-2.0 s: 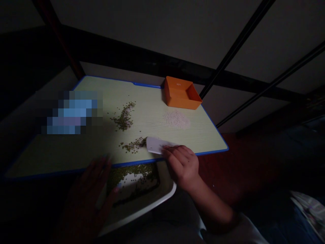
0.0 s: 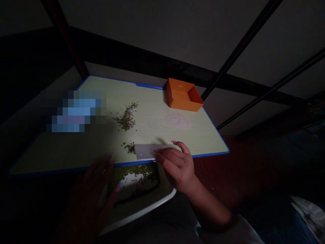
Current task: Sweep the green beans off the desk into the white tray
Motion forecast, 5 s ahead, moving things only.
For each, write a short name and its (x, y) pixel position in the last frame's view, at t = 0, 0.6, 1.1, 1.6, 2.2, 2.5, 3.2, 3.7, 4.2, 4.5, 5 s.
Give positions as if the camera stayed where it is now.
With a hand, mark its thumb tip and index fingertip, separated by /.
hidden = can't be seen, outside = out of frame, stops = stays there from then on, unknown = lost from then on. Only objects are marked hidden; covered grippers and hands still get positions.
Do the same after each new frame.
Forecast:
white plastic scraper: (147, 152) (169, 157) (165, 157) (172, 152) (171, 149) (172, 152) (171, 150) (171, 153) (168, 153) (168, 149) (166, 148)
pile of green beans: (131, 147) (137, 148) stops
right hand: (161, 159)/(152, 159) (187, 167)/(177, 165) (178, 170)/(170, 166) (185, 165)/(178, 160) (184, 160)/(177, 155) (185, 163)/(178, 159) (184, 161)/(178, 157) (183, 166)/(177, 160) (180, 165)/(172, 161) (181, 160)/(173, 156) (175, 159)/(169, 154)

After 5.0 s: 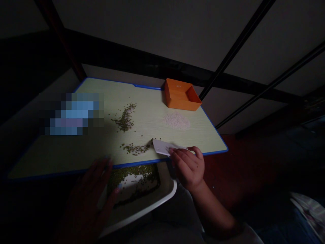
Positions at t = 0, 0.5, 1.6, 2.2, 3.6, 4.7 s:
white plastic scraper: (165, 148) (165, 148) (157, 143) (163, 130) (150, 133) (168, 145)
right hand: (174, 159)/(168, 154) (176, 160)/(169, 155) (167, 153)/(161, 149) (171, 136)/(166, 135) (160, 137)/(155, 136) (177, 158)/(171, 151)

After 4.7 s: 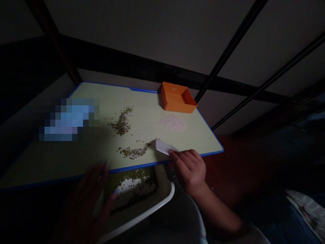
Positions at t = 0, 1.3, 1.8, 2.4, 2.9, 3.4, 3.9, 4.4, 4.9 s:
white plastic scraper: (165, 148) (160, 138) (167, 144) (163, 147) (160, 142) (155, 130) (143, 136) (147, 151) (177, 142)
right hand: (174, 160)/(168, 154) (168, 147)/(164, 144) (178, 152)/(173, 149) (175, 157)/(168, 152) (170, 151)/(164, 148) (162, 136)/(160, 136) (152, 142)/(148, 141) (162, 158)/(154, 158) (186, 147)/(180, 144)

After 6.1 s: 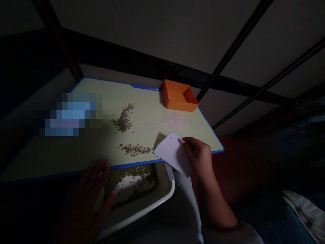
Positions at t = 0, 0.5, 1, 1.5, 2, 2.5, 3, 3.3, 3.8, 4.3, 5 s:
white plastic scraper: (172, 152) (174, 152) (170, 151) (170, 153) (176, 149) (168, 165) (169, 158) (170, 149) (172, 145) (169, 150) (166, 132)
right hand: (183, 142)/(179, 142) (185, 142)/(181, 142) (181, 139)/(177, 140) (181, 142)/(177, 143) (191, 147)/(186, 150) (187, 177)/(177, 173) (184, 171)/(176, 166) (183, 160)/(174, 157) (186, 153)/(180, 150) (182, 159)/(175, 157) (177, 140)/(170, 137)

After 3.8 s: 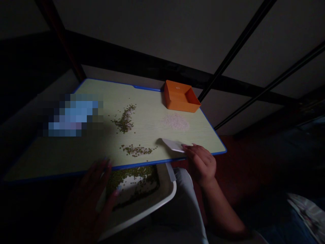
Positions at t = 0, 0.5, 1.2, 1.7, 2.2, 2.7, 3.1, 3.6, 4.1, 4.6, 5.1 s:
white plastic scraper: (174, 146) (171, 151) (168, 132) (171, 150) (171, 157) (170, 164) (177, 155) (168, 152) (161, 170) (164, 157) (177, 152)
right hand: (188, 154)/(182, 151) (184, 160)/(176, 158) (178, 140)/(171, 137) (184, 156)/(178, 156) (184, 164)/(179, 164) (187, 173)/(179, 170) (187, 157)/(181, 158) (181, 145)/(176, 146) (177, 180)/(168, 178) (176, 170)/(168, 167) (191, 162)/(183, 158)

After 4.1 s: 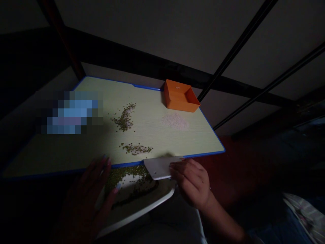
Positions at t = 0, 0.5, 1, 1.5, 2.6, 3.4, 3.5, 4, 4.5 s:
white plastic scraper: (160, 168) (163, 156) (176, 151) (165, 141) (177, 154) (177, 155) (178, 153) (177, 156) (178, 158)
right hand: (176, 178)/(167, 177) (174, 168)/(167, 165) (190, 161)/(182, 157) (173, 151)/(167, 146) (193, 161)/(188, 157) (191, 162)/(185, 159) (191, 161)/(185, 158) (191, 164)/(185, 161) (193, 167)/(187, 165)

